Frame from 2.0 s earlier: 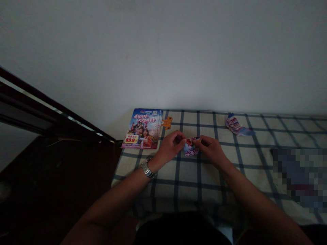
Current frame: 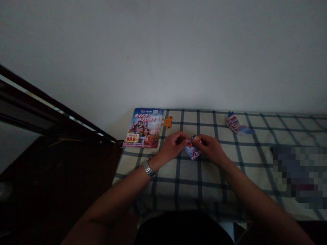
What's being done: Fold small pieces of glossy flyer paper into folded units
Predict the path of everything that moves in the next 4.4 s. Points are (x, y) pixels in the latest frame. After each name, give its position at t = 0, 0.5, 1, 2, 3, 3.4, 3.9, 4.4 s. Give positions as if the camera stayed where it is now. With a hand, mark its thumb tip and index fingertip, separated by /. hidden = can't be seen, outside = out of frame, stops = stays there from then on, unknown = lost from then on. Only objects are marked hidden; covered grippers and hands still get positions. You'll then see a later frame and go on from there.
small folded glossy flyer paper: (193, 148) (191, 151) (192, 148) (194, 141) (189, 140) (188, 139) (188, 139) (192, 138)

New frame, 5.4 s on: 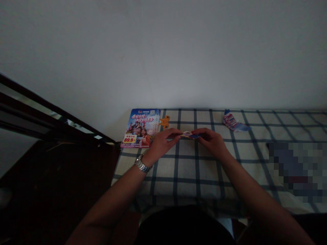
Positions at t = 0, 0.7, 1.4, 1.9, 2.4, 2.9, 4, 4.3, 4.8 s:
left hand: (180, 137)/(182, 134) (183, 147)/(186, 141) (184, 147)/(185, 143) (184, 141)/(183, 140) (184, 137)/(182, 136) (184, 139)/(184, 137) (184, 140)/(185, 136) (185, 138)/(186, 136) (187, 141)/(187, 137)
right hand: (196, 137)/(194, 134) (193, 146)/(187, 141) (192, 146)/(188, 145) (191, 139)/(189, 138) (189, 136)/(188, 134) (189, 138)/(187, 131) (189, 139)/(190, 134) (188, 139)/(189, 133) (190, 137)/(192, 138)

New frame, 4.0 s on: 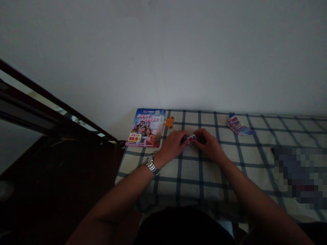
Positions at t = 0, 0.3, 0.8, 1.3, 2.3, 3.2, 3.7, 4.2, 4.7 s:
right hand: (193, 141)/(194, 135) (193, 141)/(193, 135) (195, 139)/(196, 139) (194, 139)/(195, 140) (196, 137)/(196, 138) (198, 136)/(198, 137) (197, 137)/(196, 138) stops

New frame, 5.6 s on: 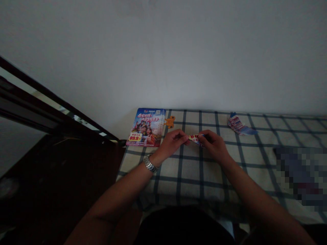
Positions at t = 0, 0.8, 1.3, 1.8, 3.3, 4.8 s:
left hand: (190, 137)/(187, 141) (190, 141)/(190, 141) (191, 144)/(191, 135) (189, 138)/(190, 134) stops
right hand: (199, 137)/(198, 138) (195, 141)/(194, 139) (196, 139)/(198, 140) (197, 138)/(196, 138) (196, 139)/(196, 141) (194, 142)/(194, 141)

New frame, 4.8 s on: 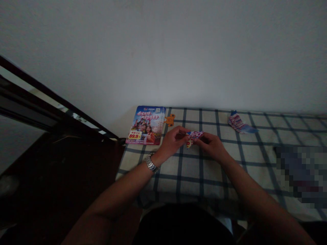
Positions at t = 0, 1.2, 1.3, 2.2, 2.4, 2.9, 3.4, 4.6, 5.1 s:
left hand: (190, 137)/(189, 133) (191, 139)/(190, 137) (191, 140)/(190, 137) (194, 143)/(192, 135) (194, 141)/(192, 137) (192, 140)/(190, 142) (193, 141)/(192, 140) (191, 141)/(190, 141) (187, 138)/(187, 138)
right hand: (194, 140)/(194, 140) (198, 135)/(199, 145) (199, 135)/(199, 145) (196, 137)/(195, 140) (196, 139)/(194, 141) (195, 141)/(194, 144) (196, 140)/(196, 142) (194, 142)/(194, 142) (197, 139)/(197, 138)

